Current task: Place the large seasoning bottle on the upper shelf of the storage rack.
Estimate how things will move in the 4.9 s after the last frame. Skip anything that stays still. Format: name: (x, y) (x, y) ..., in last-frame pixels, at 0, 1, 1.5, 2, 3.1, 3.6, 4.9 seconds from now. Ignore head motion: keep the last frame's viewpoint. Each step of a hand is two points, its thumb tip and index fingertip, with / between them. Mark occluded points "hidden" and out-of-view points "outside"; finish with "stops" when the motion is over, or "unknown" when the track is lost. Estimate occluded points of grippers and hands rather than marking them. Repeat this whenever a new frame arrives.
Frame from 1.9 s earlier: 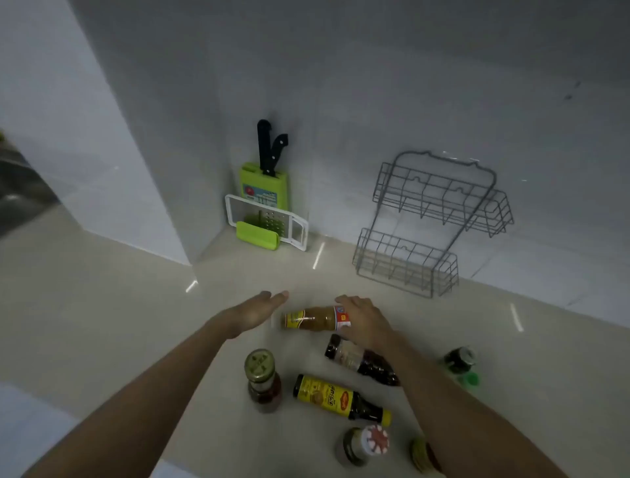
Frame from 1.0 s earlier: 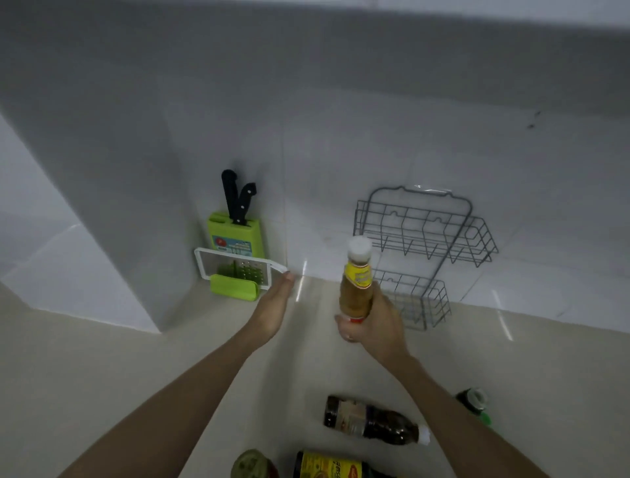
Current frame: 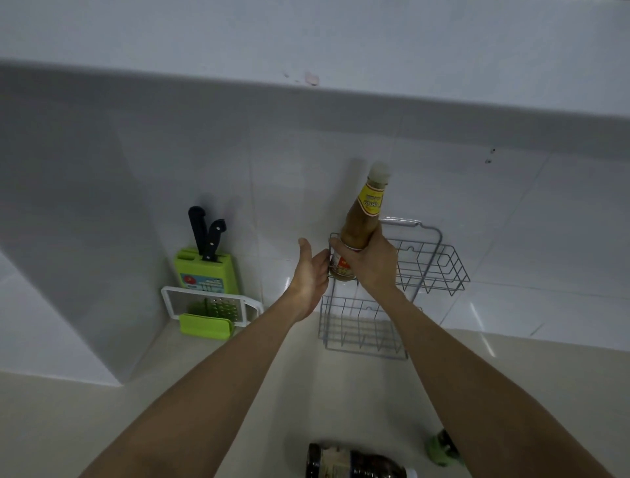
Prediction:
dark sauce bottle with white cap and beige label: (358, 465) (358, 465) (354, 469) (349, 458) (388, 241) (379, 243) (380, 243)
left hand: (306, 239)/(329, 252) (318, 264)/(318, 263) (315, 377)/(307, 363) (308, 378)/(299, 363) (332, 226)/(342, 230) (332, 231)/(340, 234) (308, 379)/(302, 363)
right hand: (329, 237)/(362, 226) (374, 233)/(378, 232) outside/(362, 455) (340, 429)/(370, 427) (378, 238)/(391, 219) (369, 247)/(375, 233) (342, 451)/(336, 424)

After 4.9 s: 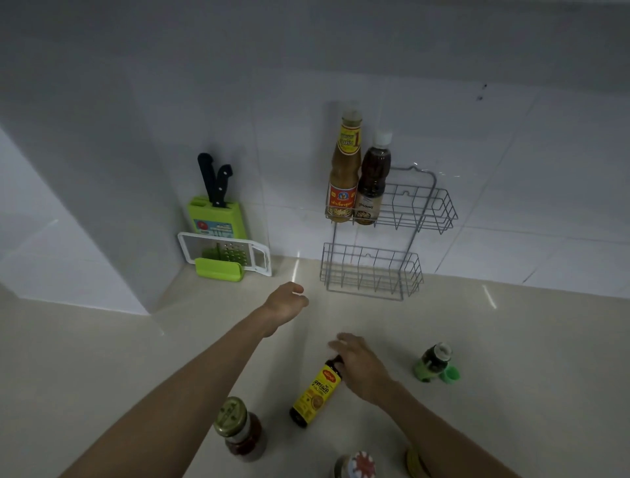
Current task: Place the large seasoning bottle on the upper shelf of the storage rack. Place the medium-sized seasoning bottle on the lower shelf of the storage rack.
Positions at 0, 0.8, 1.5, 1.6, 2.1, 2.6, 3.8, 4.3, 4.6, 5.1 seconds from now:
Maggi bottle with yellow cap: (321, 387) (393, 218) (397, 185) stops
red sauce bottle with gold cap: (239, 430) (239, 430) (239, 430) (239, 430) (239, 430) (234, 445) (287, 371) (286, 381) (293, 363) (314, 313)
left hand: (306, 300)/(302, 290) (318, 231)/(308, 219) (343, 214)/(336, 173) (343, 216)/(335, 173) (306, 229)/(315, 212) (232, 461)/(243, 398) (312, 361)/(315, 352) (309, 376)/(312, 366) (316, 340)/(310, 330) (332, 368)/(315, 318)
right hand: (337, 364)/(333, 344) (387, 208)/(410, 197) (384, 186)/(401, 169) (384, 188)/(402, 168) (403, 209)/(404, 198) (227, 451)/(220, 398) (291, 293)/(312, 275) (294, 307)/(303, 295) (312, 298)/(311, 283) (306, 247)/(333, 261)

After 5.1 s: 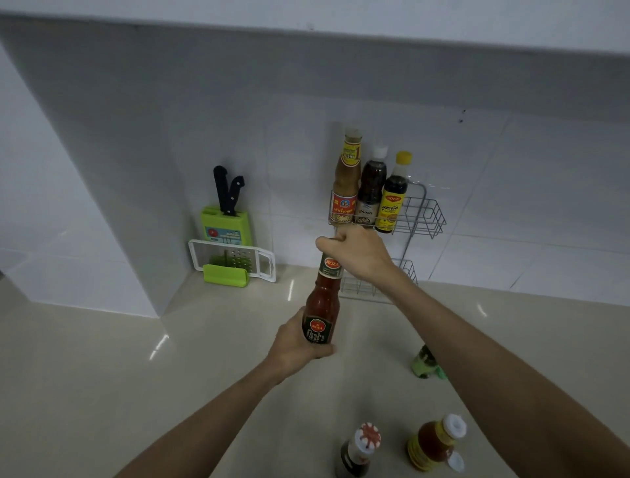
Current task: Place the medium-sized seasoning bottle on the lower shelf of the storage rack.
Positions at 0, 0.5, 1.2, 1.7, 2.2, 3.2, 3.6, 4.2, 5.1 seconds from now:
red sauce bottle with gold cap: (323, 301) (356, 262) (340, 254) (336, 259) stops
dark sauce bottle with red-and-white cap: (359, 451) (359, 451) (359, 451) (359, 451) (359, 451) (361, 390) (341, 353) (339, 344) (337, 343)
left hand: (339, 353)/(322, 310) (324, 304)/(321, 272) (311, 252)/(320, 267) (311, 250)/(326, 262) (323, 345)/(342, 327) (378, 423)/(390, 413) (367, 367)/(360, 359) (359, 366)/(359, 356) (357, 351)/(349, 347)
right hand: (317, 239)/(340, 253) (348, 259)/(363, 253) (330, 252)/(344, 247) (326, 254)/(338, 249) (362, 301)/(356, 297) (373, 341)/(360, 315) (360, 309)/(376, 304) (356, 313)/(372, 290) (352, 294)/(354, 289)

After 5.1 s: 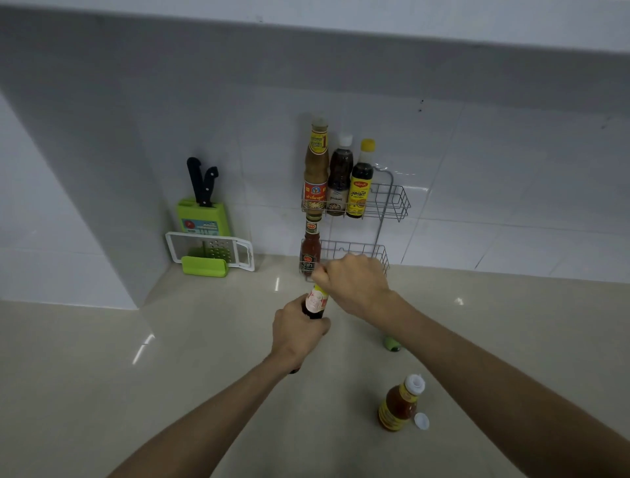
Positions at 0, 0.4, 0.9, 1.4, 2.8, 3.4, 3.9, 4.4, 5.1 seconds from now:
dark sauce bottle with red-and-white cap: (309, 320) (324, 305) (340, 260) (337, 244) (330, 249) stops
orange chili sauce bottle with yellow label: (400, 405) (400, 405) (400, 405) (400, 405) (400, 405) (394, 399) (387, 399) (376, 378) (368, 387)
white bottle cap: (421, 421) (421, 421) (421, 421) (421, 421) (421, 421) (419, 418) (426, 373) (402, 329) hidden
left hand: (325, 324)/(317, 320) (338, 347)/(328, 318) (313, 304)/(306, 269) (307, 257)/(306, 236) (361, 365)/(375, 327) (418, 421)/(414, 392) (416, 415)/(408, 390) (406, 391)/(401, 376) (395, 404)/(401, 389)
right hand: (319, 272)/(321, 267) (317, 249)/(332, 263) (334, 250)/(344, 243) (331, 241)/(337, 238) (400, 312)/(391, 308) (429, 418)/(416, 401) (429, 376)/(430, 369) (411, 335)/(414, 332) (393, 332)/(413, 333)

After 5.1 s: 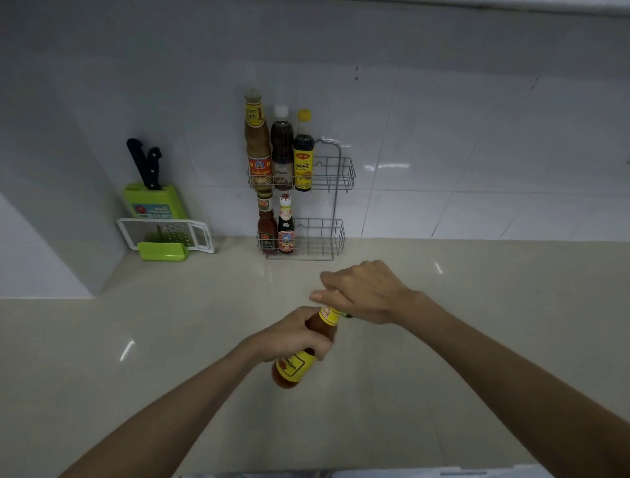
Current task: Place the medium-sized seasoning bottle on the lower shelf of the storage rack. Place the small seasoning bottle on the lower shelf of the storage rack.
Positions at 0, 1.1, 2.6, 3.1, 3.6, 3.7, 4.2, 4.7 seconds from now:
orange chili sauce bottle with yellow label: (307, 347) (309, 294) (302, 227) stops
white bottle cap: hidden (318, 241) (305, 205) stops
small dark bottle with green label: (348, 303) (348, 303) (348, 303) (348, 303) (350, 299) (350, 299) (338, 290) (322, 282)
green bottle cap: (368, 309) (368, 309) (368, 309) (368, 309) (368, 311) (370, 309) (365, 281) (338, 256)
left hand: (323, 357)/(329, 343) (322, 329)/(315, 309) (270, 242)/(266, 218) (285, 259)/(279, 229) (353, 305)/(349, 277) (355, 305)/(353, 283) (345, 297)/(344, 282) (335, 283)/(335, 266)
right hand: (315, 290)/(339, 291) (290, 257)/(310, 254) (293, 222)/(304, 218) (337, 229)/(334, 218) (371, 323)/(370, 302) (368, 319)/(372, 301) (366, 288)/(372, 276) (345, 257)/(329, 246)

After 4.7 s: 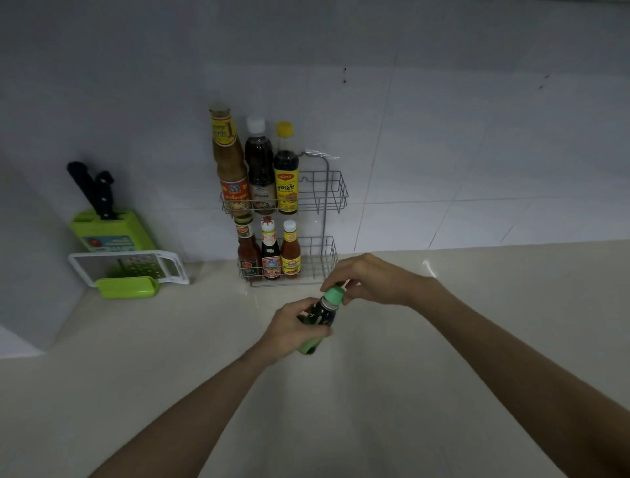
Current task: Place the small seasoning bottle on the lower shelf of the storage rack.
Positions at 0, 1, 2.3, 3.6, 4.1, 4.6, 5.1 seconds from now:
small dark bottle with green label: (317, 323) (307, 336) (303, 336) (298, 336) (299, 332) (300, 323) (304, 328)
green bottle cap: (335, 295) (320, 292) (316, 295) (311, 292) (311, 288) (315, 293) (317, 297)
left hand: (334, 331)/(332, 307) (318, 342)/(333, 321) (318, 344)/(326, 321) (312, 343)/(324, 321) (315, 336)/(323, 315) (325, 327)/(313, 305) (330, 335)/(314, 311)
right hand: (344, 300)/(324, 287) (329, 296)/(305, 291) (313, 305)/(316, 292) (308, 300)/(312, 292) (313, 298)/(300, 284) (303, 286)/(302, 267) (302, 288)/(303, 281)

